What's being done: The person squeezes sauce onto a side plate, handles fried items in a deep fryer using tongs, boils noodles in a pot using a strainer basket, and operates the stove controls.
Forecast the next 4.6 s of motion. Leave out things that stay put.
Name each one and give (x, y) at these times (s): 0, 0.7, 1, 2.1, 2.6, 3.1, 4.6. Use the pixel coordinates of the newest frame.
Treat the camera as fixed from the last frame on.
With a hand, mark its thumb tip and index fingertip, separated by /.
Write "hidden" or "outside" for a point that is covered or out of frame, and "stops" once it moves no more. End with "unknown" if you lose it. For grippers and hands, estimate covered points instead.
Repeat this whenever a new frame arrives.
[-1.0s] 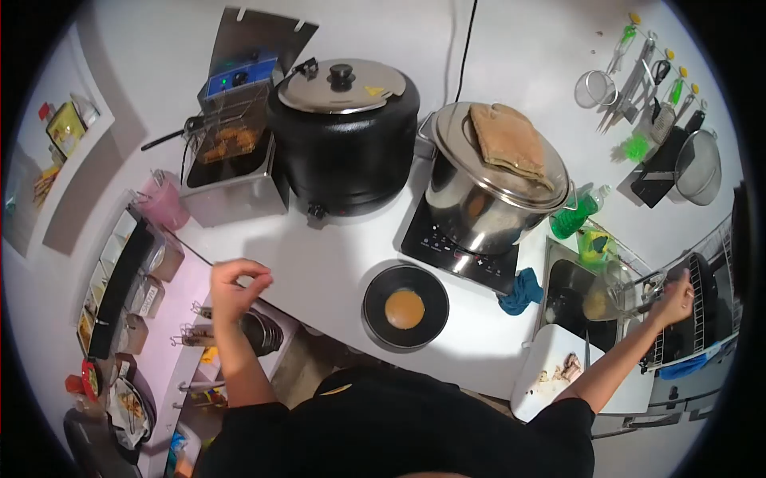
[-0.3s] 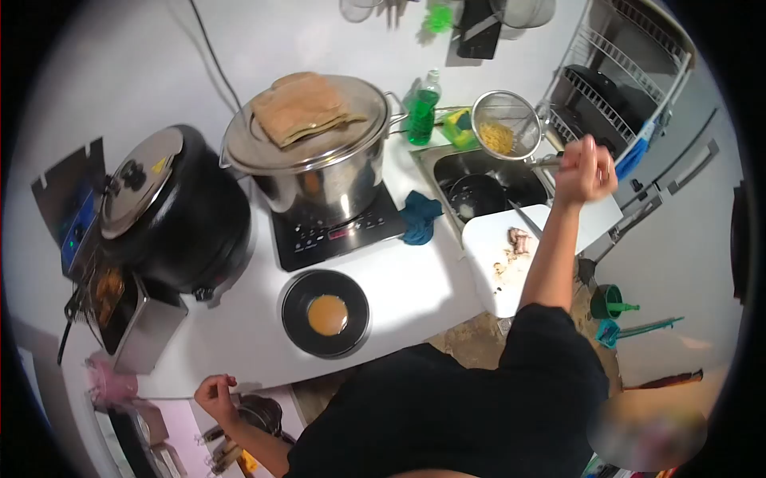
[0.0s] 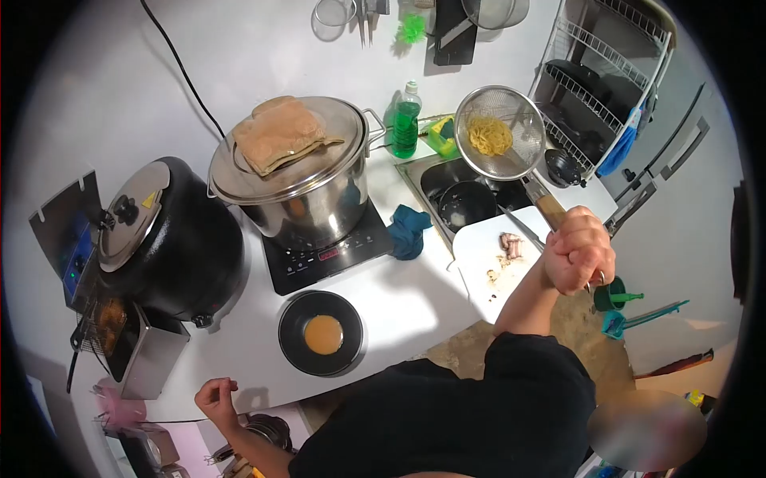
metal strainer basket with noodles: (500, 135) (477, 143) (484, 147) (453, 186) (444, 219) (405, 282) (404, 303)
left hand: (224, 380)/(227, 383) (235, 380)/(237, 384) (231, 382)/(233, 387) (254, 386)/(256, 385) (251, 385)/(255, 385) (235, 382)/(236, 384) (303, 281)/(310, 259)
right hand: (590, 247)/(580, 253) (567, 171)/(553, 193) (567, 241)/(554, 251) (539, 199)/(529, 225) (543, 262)/(531, 281) (525, 382)/(510, 388) (524, 367)/(517, 369)

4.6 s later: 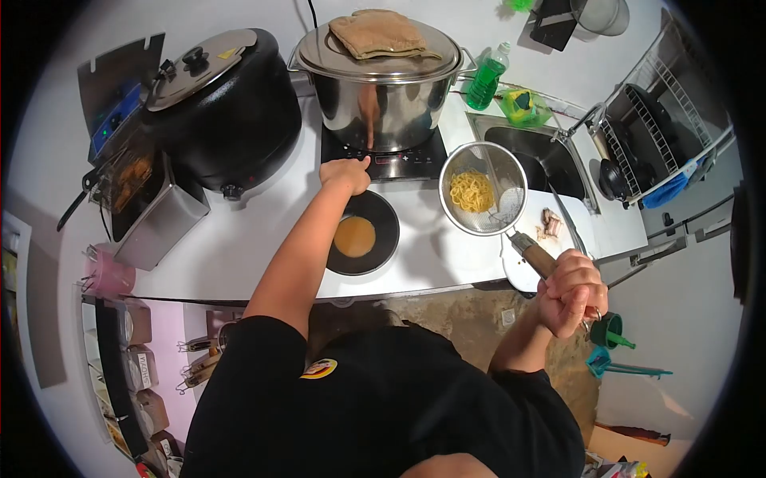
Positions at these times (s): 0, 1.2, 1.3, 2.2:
metal strainer basket with noodles: (483, 190) (449, 209) (452, 212) (483, 218)
left hand: (355, 175)/(368, 158) (365, 159)/(352, 171) (365, 161)/(353, 175) (357, 173)/(363, 164)
right hand: (580, 287)/(569, 295) (538, 290)/(533, 304) (539, 300)/(534, 312) (568, 289)/(562, 300)

